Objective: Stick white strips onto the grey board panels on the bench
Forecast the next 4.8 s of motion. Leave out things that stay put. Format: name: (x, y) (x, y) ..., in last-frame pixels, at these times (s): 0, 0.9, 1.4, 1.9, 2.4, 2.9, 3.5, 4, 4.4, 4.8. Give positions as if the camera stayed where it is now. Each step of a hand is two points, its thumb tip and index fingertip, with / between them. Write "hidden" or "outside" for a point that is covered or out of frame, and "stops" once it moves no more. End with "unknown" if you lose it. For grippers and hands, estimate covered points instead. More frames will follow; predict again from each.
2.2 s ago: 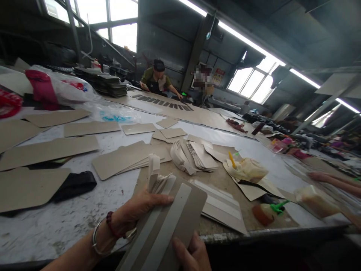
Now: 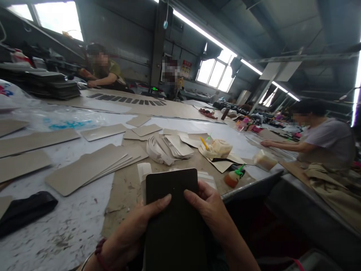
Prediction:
grey board panel with two white strips and dark back: (174, 222) (166, 225) (164, 227) (175, 217) (196, 221) (194, 226) (159, 215) (149, 218) (141, 216) (136, 202)
bundle of white strips: (144, 184) (140, 195) (141, 198) (152, 188) (171, 183) (169, 181) (133, 180) (122, 184) (105, 186) (135, 234)
left hand: (172, 197)/(178, 197) (168, 193)/(167, 191) (168, 199)/(167, 200) (180, 192)/(180, 194) (199, 193)/(201, 194) (195, 193)/(195, 187) (161, 186)/(164, 183) (148, 187)/(153, 181) (137, 190)/(142, 180) (143, 226)/(152, 216)
right hand: (187, 189)/(182, 186) (173, 194)/(175, 202) (172, 200)/(172, 204) (184, 198)/(185, 201) (234, 201)/(230, 198) (205, 198)/(200, 193) (168, 187)/(168, 185) (156, 188)/(155, 185) (151, 180)/(151, 177) unknown

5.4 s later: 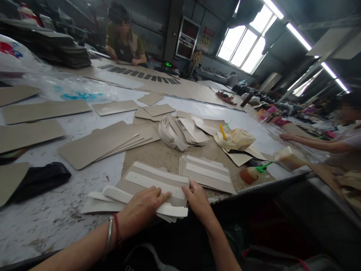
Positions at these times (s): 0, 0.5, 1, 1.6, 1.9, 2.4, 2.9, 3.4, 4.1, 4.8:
bundle of white strips: (133, 204) (131, 203) (131, 205) (131, 204) (130, 203) (129, 203) (129, 203) (131, 204) (103, 216) (96, 192)
left hand: (154, 202)/(170, 195) (154, 201)/(170, 194) (153, 200)/(171, 193) (156, 201)/(172, 193) (156, 200)/(171, 194) (156, 201)/(170, 195) (155, 201)/(171, 195) (158, 202)/(171, 195) (126, 203)/(145, 191) (125, 173)/(127, 176)
right hand: (184, 186)/(183, 189) (182, 192)/(183, 185) (182, 187)/(182, 193) (182, 187)/(182, 192) (182, 188)/(182, 191) (181, 189)/(182, 192) (181, 189)/(182, 192) (182, 188)/(182, 193) (164, 209)/(165, 188) (183, 198)/(188, 196)

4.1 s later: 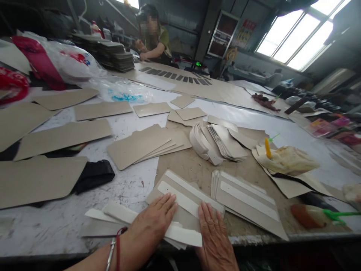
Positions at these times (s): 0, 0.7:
grey board panel with two white strips and dark back: (182, 203) (185, 210)
bundle of white strips: (138, 224) (135, 200)
left hand: (159, 216)/(177, 205) (162, 185)/(162, 187)
right hand: (197, 235)/(200, 210) (221, 230)/(225, 227)

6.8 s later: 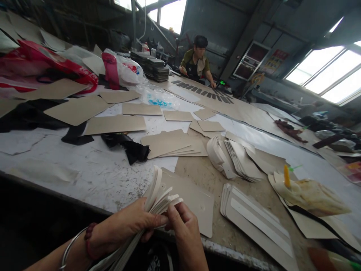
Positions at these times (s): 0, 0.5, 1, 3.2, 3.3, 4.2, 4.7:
bundle of white strips: (144, 220) (131, 205) (125, 192) hidden (136, 188) (140, 192) (139, 192)
single white strip: (175, 203) (191, 225) (165, 180) (178, 182) (179, 181) stops
left hand: (170, 216)/(162, 226) (152, 202)/(144, 214) (146, 183)/(158, 186) unknown
right hand: (171, 203)/(164, 211) (196, 190)/(190, 194) (176, 179)/(174, 183) (201, 190)/(202, 194) (201, 190)/(204, 193) (211, 195)/(211, 195) (211, 196)/(213, 195)

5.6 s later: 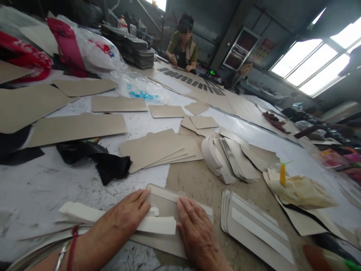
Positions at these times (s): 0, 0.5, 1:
bundle of white strips: (110, 222) (120, 220) (111, 222)
right hand: (183, 220)/(179, 203) (169, 233)/(175, 202) (171, 230)/(174, 204)

